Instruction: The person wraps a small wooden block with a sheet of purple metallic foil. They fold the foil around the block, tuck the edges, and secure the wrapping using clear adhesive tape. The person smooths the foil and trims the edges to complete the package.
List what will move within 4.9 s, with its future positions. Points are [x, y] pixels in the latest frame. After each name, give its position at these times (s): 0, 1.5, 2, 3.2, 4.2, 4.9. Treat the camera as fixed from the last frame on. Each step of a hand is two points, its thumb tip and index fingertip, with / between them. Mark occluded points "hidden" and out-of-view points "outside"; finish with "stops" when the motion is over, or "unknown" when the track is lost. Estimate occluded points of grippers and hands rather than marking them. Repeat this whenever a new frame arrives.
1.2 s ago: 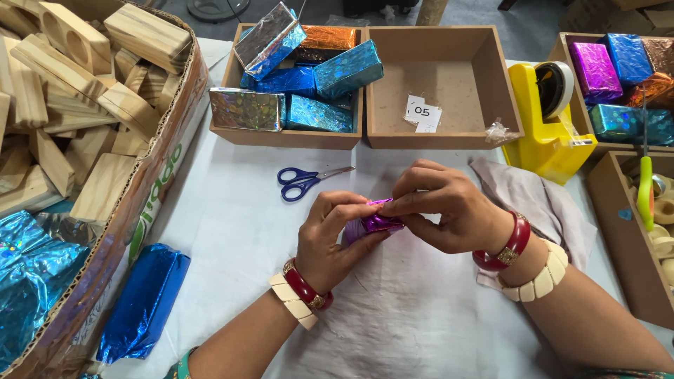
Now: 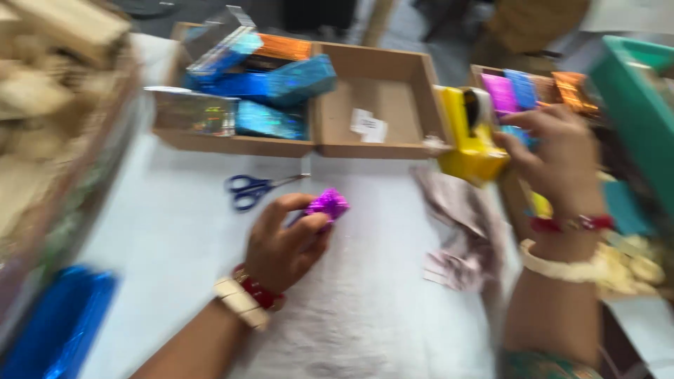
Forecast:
purple foil-wrapped block: [325, 207] [328, 210] [321, 205] [339, 209] [340, 211] [318, 195]
piece of clear tape: hidden hidden [492, 154] [368, 219] hidden hidden
left hand: [326, 229]/[321, 220] [334, 230]/[327, 221] [327, 225]/[317, 215] [347, 231]/[346, 227] [347, 232]/[361, 208] [317, 217]/[315, 183]
right hand: [497, 139]/[507, 123] [499, 147]/[500, 155] [495, 154]/[499, 160] [380, 224]/[370, 223] [361, 226]/[364, 237] [329, 219]/[343, 191]

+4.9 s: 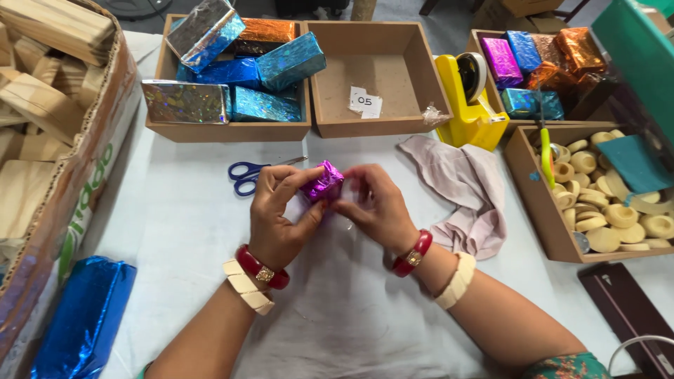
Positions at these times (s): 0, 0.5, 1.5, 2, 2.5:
purple foil-wrapped block: [322, 183] [347, 187] [347, 187] [339, 185] [328, 194]
left hand: [321, 204]/[317, 170] [266, 186]/[280, 142] [338, 214]/[333, 152] [319, 220]/[315, 143] [318, 218]/[306, 152]
right hand: [334, 205]/[346, 178] [376, 195]/[381, 166] [386, 200]/[358, 148] [369, 212]/[352, 148] [364, 180]/[357, 136]

